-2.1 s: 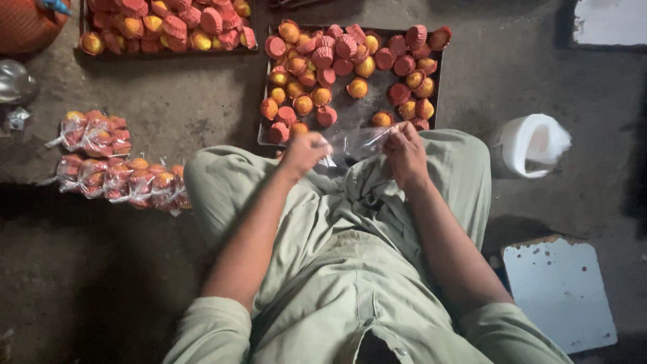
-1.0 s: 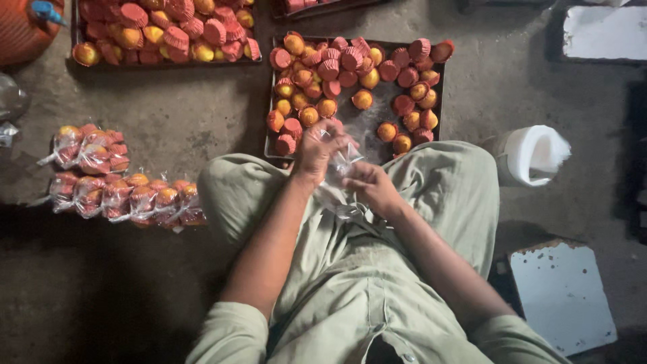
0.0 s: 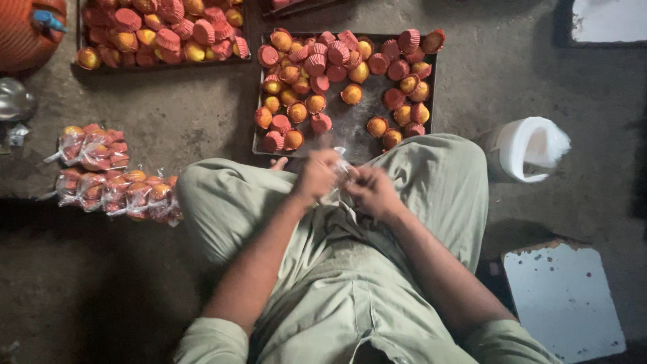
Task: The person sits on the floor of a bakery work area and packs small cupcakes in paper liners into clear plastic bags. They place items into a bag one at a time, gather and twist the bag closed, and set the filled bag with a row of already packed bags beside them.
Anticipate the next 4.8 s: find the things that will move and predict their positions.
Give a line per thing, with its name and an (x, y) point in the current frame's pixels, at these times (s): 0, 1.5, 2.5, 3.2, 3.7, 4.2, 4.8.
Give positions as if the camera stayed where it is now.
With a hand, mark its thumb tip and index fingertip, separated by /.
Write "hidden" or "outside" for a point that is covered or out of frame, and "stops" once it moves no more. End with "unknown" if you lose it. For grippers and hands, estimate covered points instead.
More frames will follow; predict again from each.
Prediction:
clear plastic bag: (342, 177) (301, 39) (290, 56) (335, 132) (342, 180) (340, 176) (341, 162)
handful of cupcakes in red liners: hidden hidden (391, 78) (379, 149) (362, 153) (346, 156) (339, 146)
left hand: (340, 163)/(327, 167) (327, 69)/(308, 33) (313, 99)/(320, 89) (321, 141)/(314, 140) (339, 150)/(345, 134) (353, 139)/(352, 135) (333, 152)/(348, 134)
right hand: (351, 189)/(353, 186) (400, 177)/(392, 167) (377, 92)/(392, 72) (360, 168)/(397, 132) (346, 170)/(334, 155) (349, 169)/(337, 141) (343, 164)/(341, 135)

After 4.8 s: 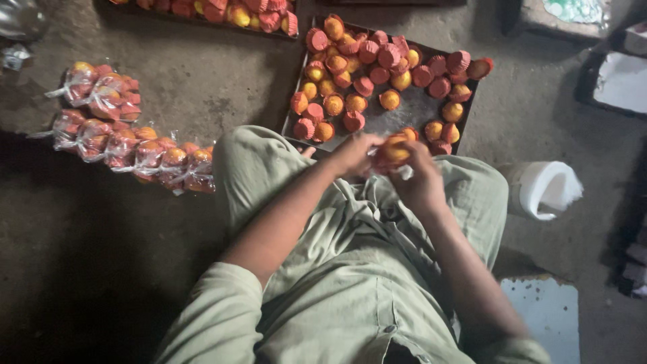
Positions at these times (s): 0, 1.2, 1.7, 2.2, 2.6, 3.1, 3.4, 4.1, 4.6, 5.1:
clear plastic bag: (382, 167) (323, 72) (320, 61) (357, 98) (396, 164) (449, 202) (443, 215) (463, 232) (384, 231) (456, 174)
handful of cupcakes in red liners: (392, 153) (321, 75) (319, 63) (355, 100) hidden hidden hidden hidden hidden hidden
handful of cupcakes in red liners: hidden (404, 122) (373, 73) (420, 82) hidden hidden hidden hidden hidden hidden
left hand: (370, 154)/(390, 140) (306, 83)/(316, 57) (297, 76)/(305, 43) (339, 100)/(351, 85) (394, 143)/(416, 127) (509, 254)/(517, 246) (510, 267)/(521, 268) (461, 225)/(478, 221) (370, 232)/(368, 228) (434, 210)/(440, 202)
right hand: (389, 170)/(398, 143) (397, 123)/(406, 109) (363, 83)/(384, 63) (397, 102)/(430, 78) (398, 165)/(390, 152) (483, 217)/(492, 219) (462, 239)/(473, 231) (475, 255)/(483, 247) (406, 244)/(399, 232) (447, 224)/(460, 190)

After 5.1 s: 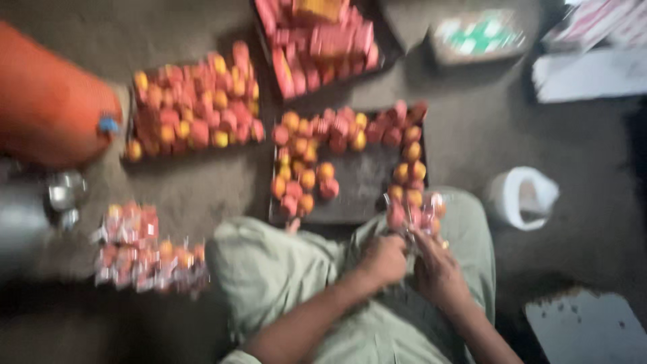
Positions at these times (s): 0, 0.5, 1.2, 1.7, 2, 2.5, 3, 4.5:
clear plastic bag: (414, 213) (446, 237) (429, 236) (293, 194) (178, 210) (156, 219) hidden (159, 223)
left hand: (412, 252)/(416, 243) (462, 270)/(474, 229) (433, 257)/(443, 257) (263, 190)/(269, 188) (148, 202)/(149, 198) (165, 214)/(140, 207) (255, 222)/(247, 214) (283, 195)/(282, 191)
right hand: (420, 263)/(415, 229) (474, 249)/(478, 243) (456, 272)/(447, 262) (384, 238)/(380, 219) (385, 238)/(383, 224) (371, 233)/(374, 222) (489, 208)/(492, 201) (329, 252)/(324, 241)

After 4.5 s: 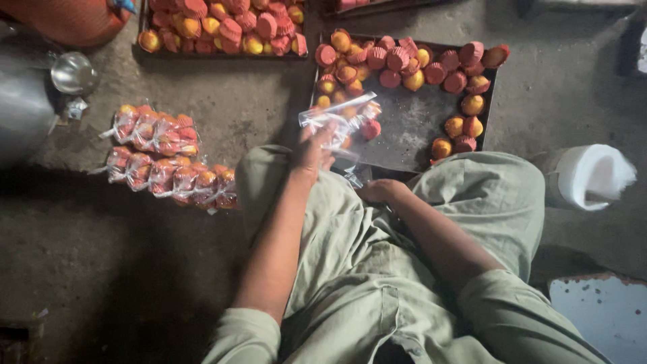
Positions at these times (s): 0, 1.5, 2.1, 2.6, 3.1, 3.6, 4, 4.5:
clear plastic bag: (340, 119) (424, 180) (298, 55) (301, 77) (343, 72) (384, 97) (385, 118) (400, 96)
clear plastic bag: (352, 176) hidden (366, 177) stops
handful of cupcakes in red liners: hidden hidden (368, 101) (376, 110) (382, 118) (410, 150) (410, 155) (398, 141)
left hand: (331, 127)/(329, 122) (403, 192)/(409, 175) (319, 79)/(293, 65) (327, 119)/(311, 107) (354, 119)/(360, 98) (380, 138)/(390, 133) (381, 152)/(388, 144) (394, 141)/(393, 135)
right hand: (364, 199)/(358, 186) (431, 170)/(433, 162) (366, 106)/(363, 81) (317, 85)/(316, 69) (388, 110)/(400, 104) (412, 148)/(437, 139) (404, 157)/(430, 139) (409, 150)/(422, 131)

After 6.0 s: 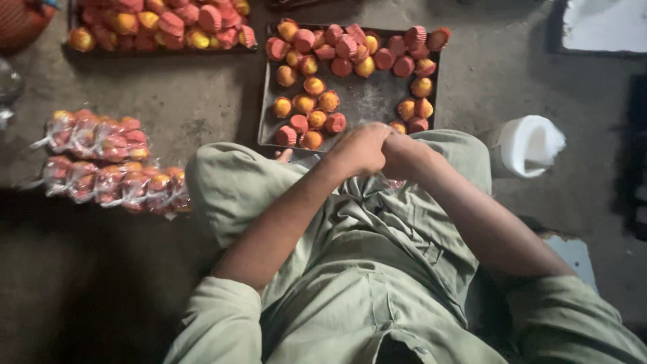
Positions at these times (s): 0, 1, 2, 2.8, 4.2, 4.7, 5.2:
clear plastic bag: (386, 177) (298, 74) (294, 78) (378, 164) (439, 173) (421, 185) (374, 214)
handful of cupcakes in red liners: hidden (413, 107) (346, 113) hidden hidden hidden hidden
left hand: (375, 151)/(392, 137) (279, 84)/(288, 60) (275, 85)/(280, 61) (372, 141)/(390, 126) (497, 219)/(497, 216) (408, 183)/(421, 165) (352, 223)/(360, 232)
right hand: (369, 158)/(363, 149) (413, 100)/(427, 92) (335, 121)/(351, 101) (382, 164)/(377, 143) (464, 264)/(467, 235) (431, 207)/(437, 190) (407, 231)/(400, 214)

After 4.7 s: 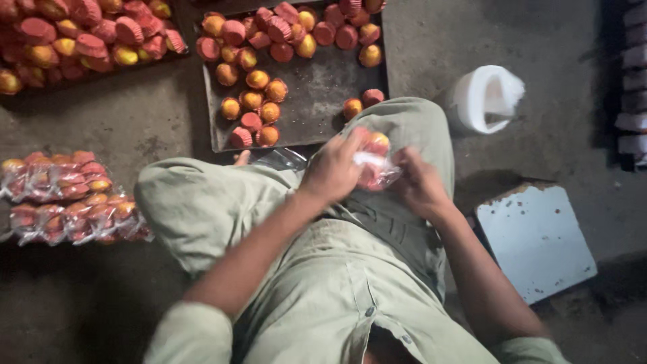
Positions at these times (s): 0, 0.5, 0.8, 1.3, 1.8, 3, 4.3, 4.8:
clear plastic bag: (374, 162) (327, 202) (377, 145) (400, 154) (399, 154) (74, 169) hidden hidden
clear plastic bag: (281, 160) (281, 160) (281, 160) (281, 160) (281, 160) (281, 160) (306, 139) hidden
left hand: (359, 163)/(367, 143) (312, 215)/(321, 222) (368, 178)/(367, 169) (414, 192)/(426, 146) (408, 180)/(428, 157) (68, 165)/(55, 168) (300, 112)/(299, 113) unknown
right hand: (391, 181)/(394, 163) (358, 216)/(349, 199) (376, 186)/(374, 159) (426, 168)/(428, 165) (419, 192)/(405, 172) (392, 129)/(404, 127) (328, 144)/(337, 151) unknown

